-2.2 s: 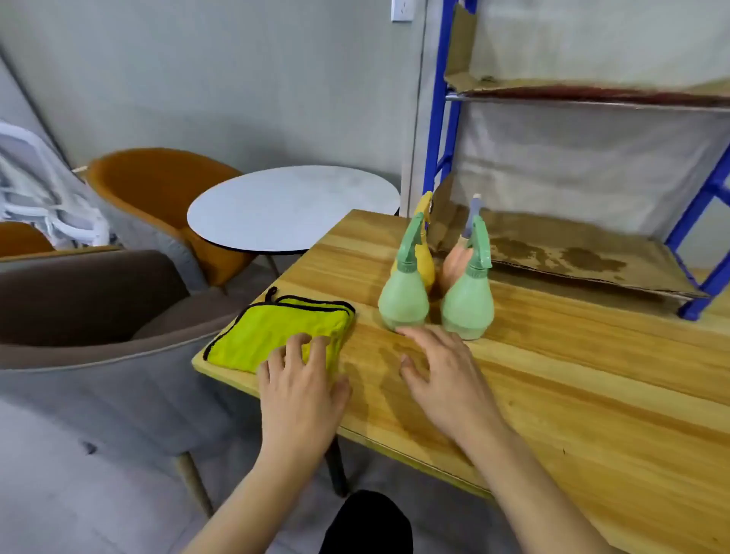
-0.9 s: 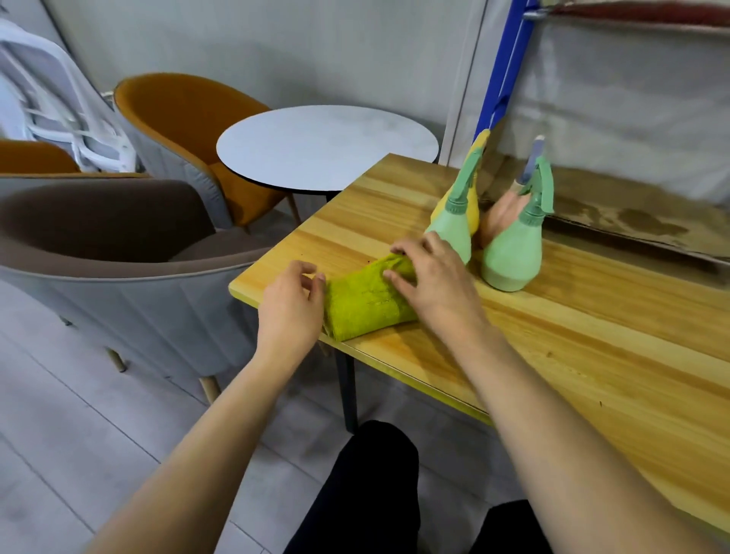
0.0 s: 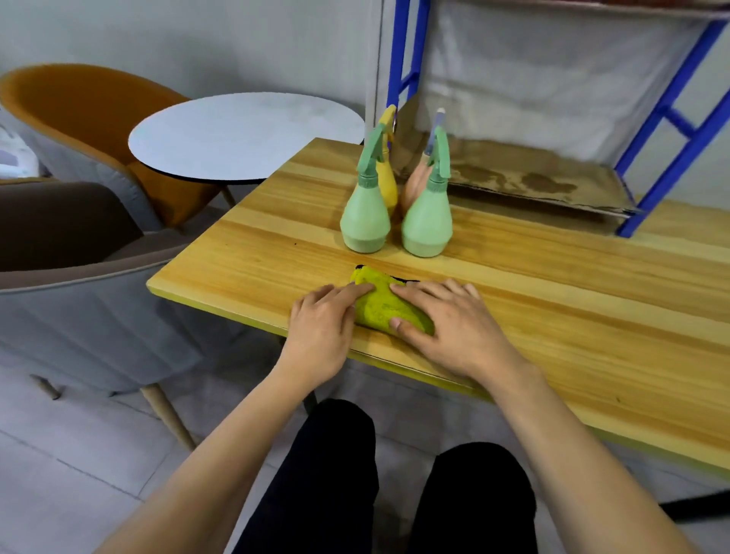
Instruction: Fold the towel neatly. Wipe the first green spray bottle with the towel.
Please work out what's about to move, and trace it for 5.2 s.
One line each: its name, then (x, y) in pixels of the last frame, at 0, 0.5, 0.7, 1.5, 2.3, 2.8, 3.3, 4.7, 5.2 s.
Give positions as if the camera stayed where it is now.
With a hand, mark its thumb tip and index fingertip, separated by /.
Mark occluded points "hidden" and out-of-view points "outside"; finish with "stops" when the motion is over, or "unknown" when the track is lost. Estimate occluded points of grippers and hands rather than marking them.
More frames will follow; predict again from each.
yellow-green towel with black trim: (386, 304) (481, 322) (474, 310) (507, 290) (521, 241) (540, 209) (554, 223) (502, 195) (456, 246)
green spray bottle: (429, 212) (429, 212) (429, 212) (448, 241) (469, 276) (472, 278) (473, 274) (473, 274) (469, 284)
left hand: (348, 305)/(369, 283) (446, 282)/(454, 267) (430, 238)/(421, 223) (457, 196)/(464, 193) (491, 250)/(482, 243) (488, 258)/(483, 236) (486, 262)/(479, 232) (482, 306)/(460, 242) (482, 305)/(466, 254)
right hand: (393, 321)/(394, 287) (465, 316)/(463, 275) (471, 306)/(471, 268) (518, 276)/(521, 269) (564, 208)/(528, 238) (595, 201)/(560, 202) (602, 217)/(564, 236) (543, 124)/(536, 182) (434, 182)/(461, 198)

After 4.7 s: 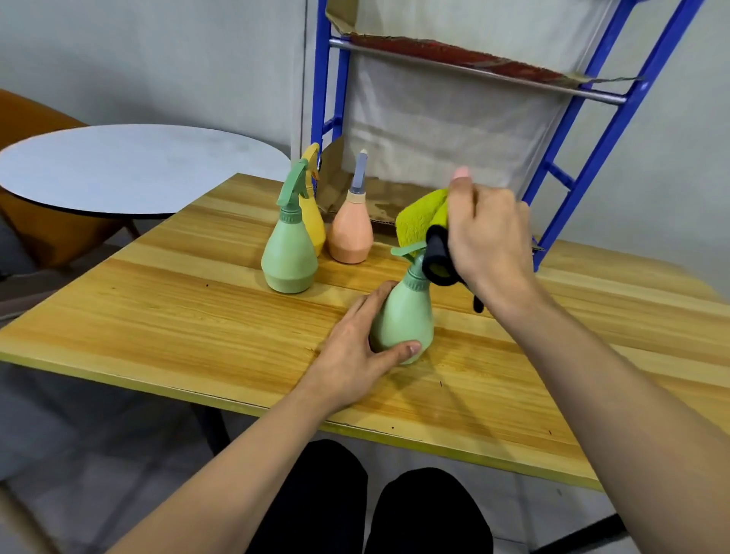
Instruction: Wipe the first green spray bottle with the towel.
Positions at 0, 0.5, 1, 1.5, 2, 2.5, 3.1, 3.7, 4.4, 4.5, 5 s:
yellow-green towel with black trim: (431, 231) (387, 283) (414, 205) (469, 222) (476, 236) (458, 263) (449, 237) (471, 314) (432, 307) (418, 300) (423, 320)
green spray bottle: (406, 311) (403, 321) (408, 311) (410, 311) (410, 311) (405, 308) (409, 310) (405, 307) (389, 314) (390, 315) (396, 309)
left hand: (417, 345)/(392, 279) (417, 344)/(398, 291) (419, 346)/(398, 282) (421, 347)/(401, 281) (421, 347)/(400, 280) (419, 342)/(394, 277) (422, 345)/(397, 278) (421, 344)/(392, 280) (408, 273)/(412, 268) (404, 271)/(410, 266) (414, 272)/(412, 262)
right hand: (463, 163)/(460, 219) (363, 217)/(391, 234) (425, 159)/(442, 186) (528, 190)/(490, 238) (521, 231)/(499, 238) (517, 210)/(486, 244) (497, 182)/(481, 235) (527, 273)/(512, 289) (438, 305)/(449, 268) (420, 300)/(433, 261) (436, 312)/(434, 274)

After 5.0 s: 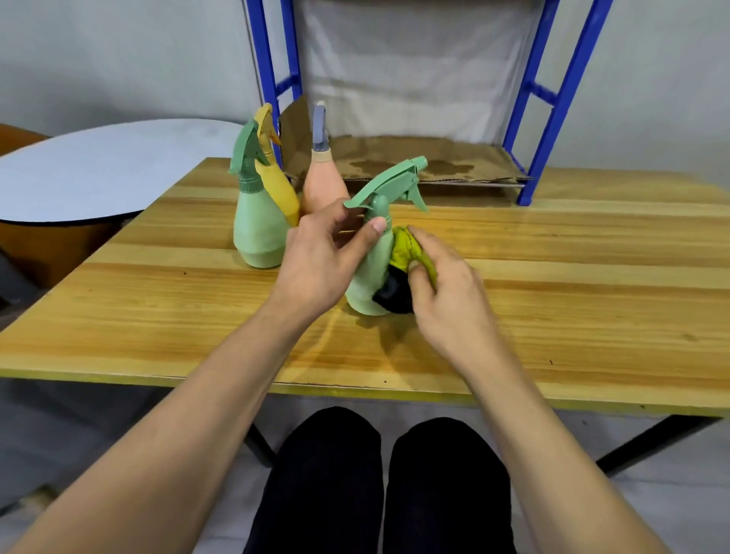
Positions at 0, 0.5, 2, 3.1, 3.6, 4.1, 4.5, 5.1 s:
yellow-green towel with black trim: (403, 268) (398, 258) (411, 285) (425, 285) (418, 283) (414, 287) (400, 269) (414, 295)
left hand: (382, 218)/(380, 208) (380, 218)/(377, 211) (372, 243)/(362, 211) (386, 244)/(366, 219) (366, 273)/(361, 234) (360, 268)/(359, 253) (362, 269)/(353, 249) (378, 262)/(355, 230)
right hand: (414, 257)/(407, 218) (412, 251)/(403, 212) (416, 267)/(412, 237) (430, 274)/(436, 244) (430, 271)/(430, 246) (422, 280)/(414, 246) (409, 259)/(404, 224) (423, 291)/(421, 258)

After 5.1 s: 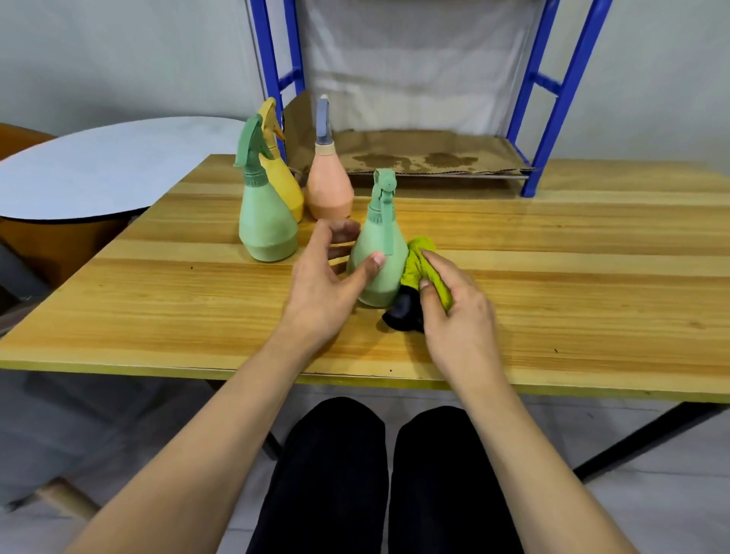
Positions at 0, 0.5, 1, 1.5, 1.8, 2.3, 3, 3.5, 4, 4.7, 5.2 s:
yellow-green towel with black trim: (416, 286) (417, 279) (415, 282) (413, 276) (408, 278) (396, 281) (401, 269) (408, 282) (401, 288) (406, 290) (455, 277)
green spray bottle: (380, 251) (378, 249) (381, 249) (377, 246) (369, 238) (364, 234) (361, 241) (363, 243) (364, 236) (373, 230) (394, 230)
left hand: (380, 253)/(356, 222) (376, 228)/(372, 203) (382, 229)/(371, 205) (391, 237)/(370, 208) (376, 225)/(354, 206) (372, 223)/(341, 204) (376, 246)/(344, 223) (367, 244)/(349, 232) (395, 240)/(350, 223) (390, 246)/(352, 221) (399, 262)/(372, 208)
right hand: (425, 282)/(422, 249) (424, 273)/(426, 238) (427, 269)/(415, 240) (424, 277)/(413, 242) (416, 276)/(421, 238) (408, 278)/(408, 244) (410, 274)/(406, 242) (418, 285)/(413, 249) (396, 315)/(402, 270) (410, 304)/(410, 263) (445, 285)/(457, 251)

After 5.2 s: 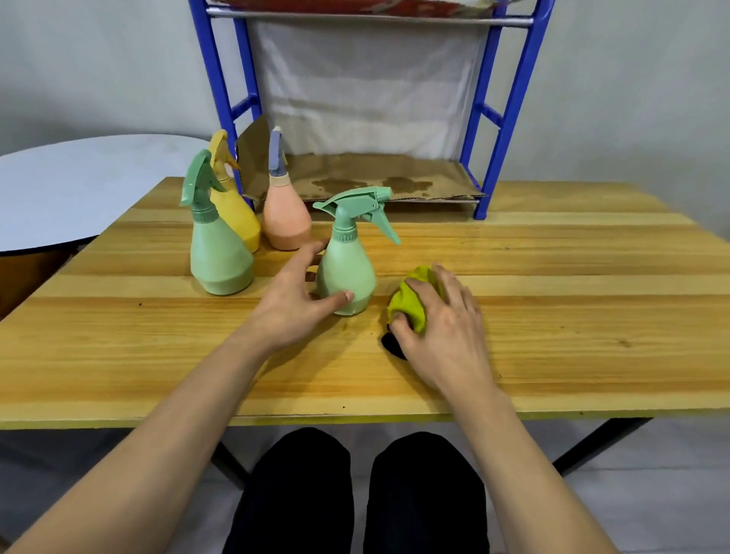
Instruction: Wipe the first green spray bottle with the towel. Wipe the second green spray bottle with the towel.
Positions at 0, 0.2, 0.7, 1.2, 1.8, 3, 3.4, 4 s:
yellow-green towel with black trim: (408, 308) (418, 307) (462, 289) (441, 286) (389, 287) (359, 257) (373, 265) (359, 261)
green spray bottle: (347, 265) (387, 236) (461, 195) (432, 201) stops
green spray bottle: (218, 244) (218, 244) (218, 244) (218, 244) (213, 238) (321, 298) stops
left hand: (354, 296)/(327, 241) (383, 276)/(354, 226) (456, 235)/(430, 196) (381, 250)/(369, 217) (233, 238)/(180, 227) (327, 298)/(316, 263) (329, 298)/(318, 263) (326, 297)/(314, 258)
right hand: (399, 317)/(411, 282) (410, 317)/(422, 276) (454, 300)/(472, 262) (436, 299)/(447, 262) (380, 298)/(393, 260) (338, 245)/(352, 215) (359, 246)/(363, 229) (348, 242)/(357, 226)

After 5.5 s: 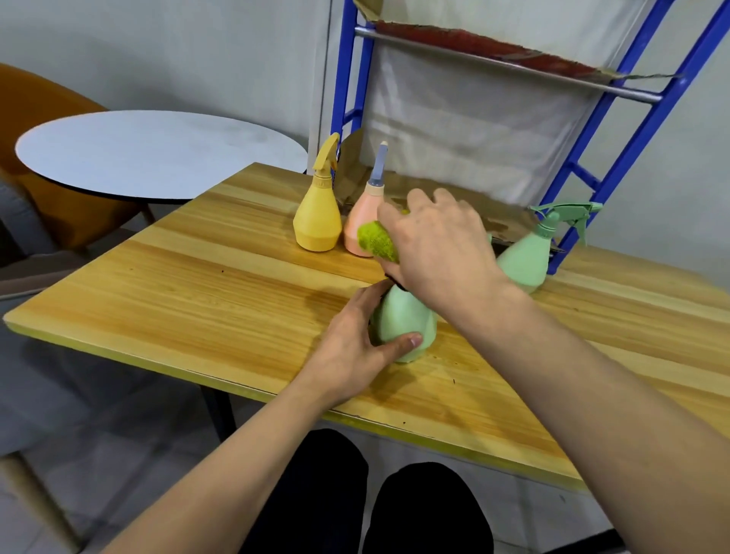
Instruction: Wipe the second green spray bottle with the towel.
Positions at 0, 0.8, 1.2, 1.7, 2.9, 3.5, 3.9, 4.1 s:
yellow-green towel with black trim: (380, 243) (437, 214) (493, 221) (484, 279) (432, 306) (431, 310) (432, 305) (428, 342)
green spray bottle: (405, 314) (410, 308) (408, 308) (409, 308) (400, 308) (400, 307) (401, 307) (406, 299)
left hand: (420, 339)/(398, 282) (422, 341)/(397, 282) (422, 340)/(394, 280) (422, 340)/(396, 278) (405, 282)/(411, 264) (417, 279)/(411, 254) (417, 281)/(413, 256) (413, 275)/(406, 248)
right hand: (381, 249)/(395, 215) (418, 180)/(448, 221) (494, 175)/(490, 222) (504, 226)/(475, 252) (435, 293)/(443, 263) (446, 298)/(440, 267) (450, 293)/(444, 262) (442, 343)/(439, 311)

